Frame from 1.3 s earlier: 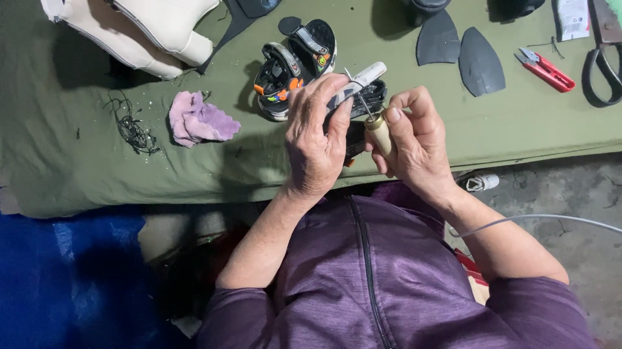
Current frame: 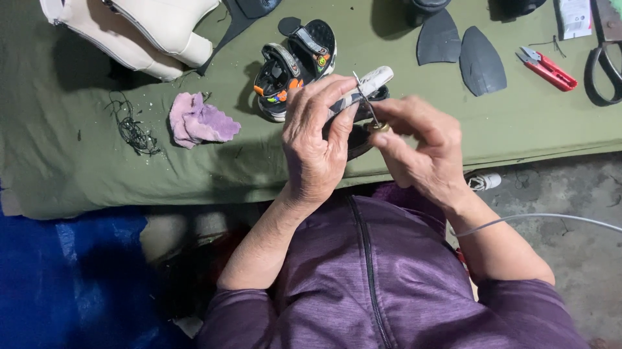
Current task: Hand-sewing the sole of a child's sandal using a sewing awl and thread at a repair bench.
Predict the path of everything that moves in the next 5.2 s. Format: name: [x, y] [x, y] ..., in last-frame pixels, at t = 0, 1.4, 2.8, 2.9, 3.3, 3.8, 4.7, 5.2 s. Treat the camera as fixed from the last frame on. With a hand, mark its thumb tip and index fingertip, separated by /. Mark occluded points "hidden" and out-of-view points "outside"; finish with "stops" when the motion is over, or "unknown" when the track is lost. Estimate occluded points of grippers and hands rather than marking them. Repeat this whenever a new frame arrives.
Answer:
left hand: [356, 100]/[355, 81] [348, 96]/[350, 80] [350, 93]/[346, 80] [351, 93]/[345, 79] [350, 86]/[346, 76] [350, 86]/[346, 77] [346, 81]/[343, 70] [341, 80]/[333, 70]
right hand: [369, 138]/[373, 104] [356, 130]/[372, 91] [372, 128]/[363, 93] [377, 128]/[363, 93] [381, 111]/[365, 84] [376, 119]/[365, 81] [374, 120]/[363, 79] [373, 129]/[366, 87]

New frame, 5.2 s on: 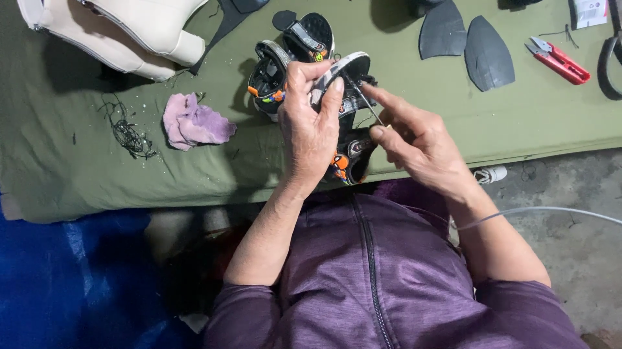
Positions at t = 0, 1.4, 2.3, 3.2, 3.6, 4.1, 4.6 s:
child's black sandal with white sole: [348, 118] [356, 109] [354, 112] [357, 125] [355, 105] [360, 102] [381, 129]
sewing awl with wooden handle: [383, 127] [436, 74] stops
left hand: [336, 81]/[328, 70] [352, 84]/[349, 71] [352, 87]/[346, 75] [356, 87]/[360, 65] [355, 85]/[344, 61] [357, 88]/[346, 69] [380, 110]/[387, 82]
right hand: [371, 131]/[364, 87] [397, 83]/[409, 89] [373, 85]/[383, 95] [383, 76]/[383, 85] [397, 77]/[394, 80] [408, 78]/[405, 83] [397, 82]/[393, 82]

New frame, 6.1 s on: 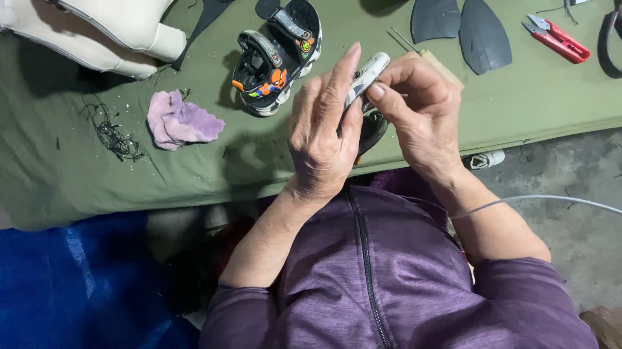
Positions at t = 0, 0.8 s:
left hand: [354, 87]/[350, 55] [346, 80]/[336, 44]
right hand: [370, 85]/[377, 90] [388, 83]/[388, 87]

